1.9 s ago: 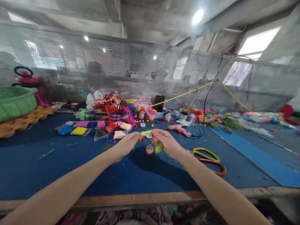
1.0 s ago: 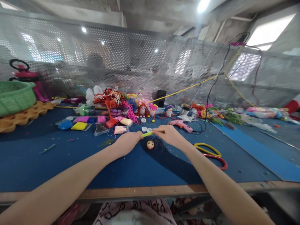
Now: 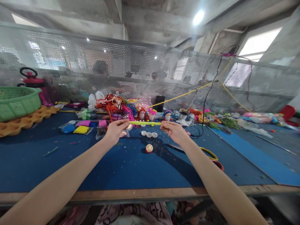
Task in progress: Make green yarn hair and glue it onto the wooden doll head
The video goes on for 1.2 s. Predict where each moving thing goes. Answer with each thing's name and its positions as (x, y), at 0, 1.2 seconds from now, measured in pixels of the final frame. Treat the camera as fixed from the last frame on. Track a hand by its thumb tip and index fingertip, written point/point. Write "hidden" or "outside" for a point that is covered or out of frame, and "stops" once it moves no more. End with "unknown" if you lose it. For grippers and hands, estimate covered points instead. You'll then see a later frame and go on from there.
left hand: (130, 122)/(129, 121) (148, 119)/(146, 127)
right hand: (162, 123)/(163, 123) (156, 121)/(156, 121)

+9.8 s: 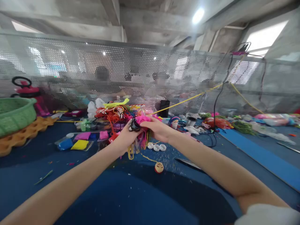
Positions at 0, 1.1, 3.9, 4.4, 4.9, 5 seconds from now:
multicolored yarn tangle: (139, 129) hidden (118, 103) (117, 93) (124, 106) (121, 109)
olive green yarn bundle: hidden hidden (167, 149) (167, 152) (170, 147) (172, 142)
right hand: (138, 123)/(136, 120) (148, 125)/(145, 124) (167, 147)/(166, 149) (163, 148)/(165, 146) (173, 145)/(167, 145) (172, 142)/(169, 140)

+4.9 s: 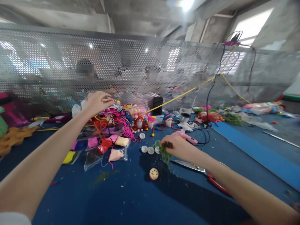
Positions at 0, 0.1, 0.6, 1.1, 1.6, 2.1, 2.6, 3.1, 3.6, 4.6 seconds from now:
olive green yarn bundle: (164, 151) (165, 147) (140, 139) (133, 153) (112, 163) (101, 184) stops
olive green yarn strand: hidden hidden hidden hidden (144, 161) (157, 165) (151, 176) (149, 163) (154, 163) (160, 155)
left hand: (110, 99)/(108, 97) (107, 95)/(105, 94) (148, 144)/(147, 137) (137, 163)/(137, 155) (117, 164)/(119, 156) (134, 170)/(137, 159) (149, 178)/(150, 181) (141, 167)/(140, 173) (145, 171)/(146, 178) (147, 177)/(149, 183)
right hand: (167, 149)/(161, 148) (166, 145)/(162, 144) (150, 144)/(148, 138) (151, 164)/(148, 163) (167, 142)/(163, 141) (159, 156)/(156, 152) (153, 165)/(149, 160) (161, 144)/(161, 144) (174, 139)/(172, 137) (178, 131)/(178, 130)

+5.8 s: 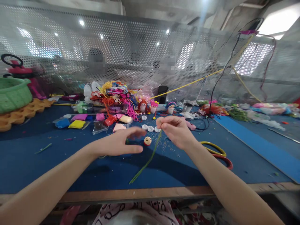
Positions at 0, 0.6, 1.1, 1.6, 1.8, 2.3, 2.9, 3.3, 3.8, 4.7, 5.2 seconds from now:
olive green yarn strand: (151, 157) (137, 162) (134, 160) (133, 158) (133, 159) (132, 159) (132, 159) (132, 159) (132, 159) (127, 153) (144, 148)
red and yellow scissors: (204, 151) (204, 151) (197, 147) (188, 147) (176, 161) (173, 159) (173, 158) (172, 157) (193, 146) (187, 145) (187, 145)
left hand: (143, 149)/(146, 138) (147, 133)/(145, 140) (142, 129)/(142, 133) (140, 128)/(141, 130) (141, 128)/(141, 130) (141, 129)/(142, 129) (140, 130)/(141, 128) (141, 131)/(143, 130) (141, 130)/(142, 130) (135, 126)/(136, 128) (145, 134)/(145, 133)
right hand: (162, 124)/(163, 119) (152, 129)/(149, 122) (210, 156)/(194, 146) (188, 144)/(184, 155) (187, 146)/(173, 179) (184, 142)/(163, 174) (187, 142)/(167, 172) (182, 142)/(165, 169) (187, 146)/(193, 149) (136, 179)/(137, 182) (151, 135)/(151, 138)

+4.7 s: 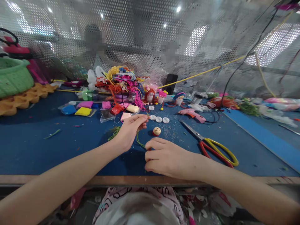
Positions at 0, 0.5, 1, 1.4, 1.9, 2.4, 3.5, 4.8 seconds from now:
olive green yarn strand: (140, 143) (158, 139) (160, 139) (162, 140) (163, 140) (163, 141) (161, 140) (170, 118)
left hand: (148, 116)/(149, 118) (159, 126)/(159, 125) (164, 131)/(160, 129) (164, 133)/(160, 131) (164, 133)/(161, 131) (163, 132)/(161, 129) (164, 133)/(160, 137) (155, 125)/(157, 126)
right hand: (150, 169)/(149, 171) (166, 127)/(165, 129) (162, 130)/(162, 131) (163, 130)/(163, 133) (163, 130)/(163, 133) (163, 130)/(163, 133) (163, 132)/(162, 131) (192, 106)/(190, 110)

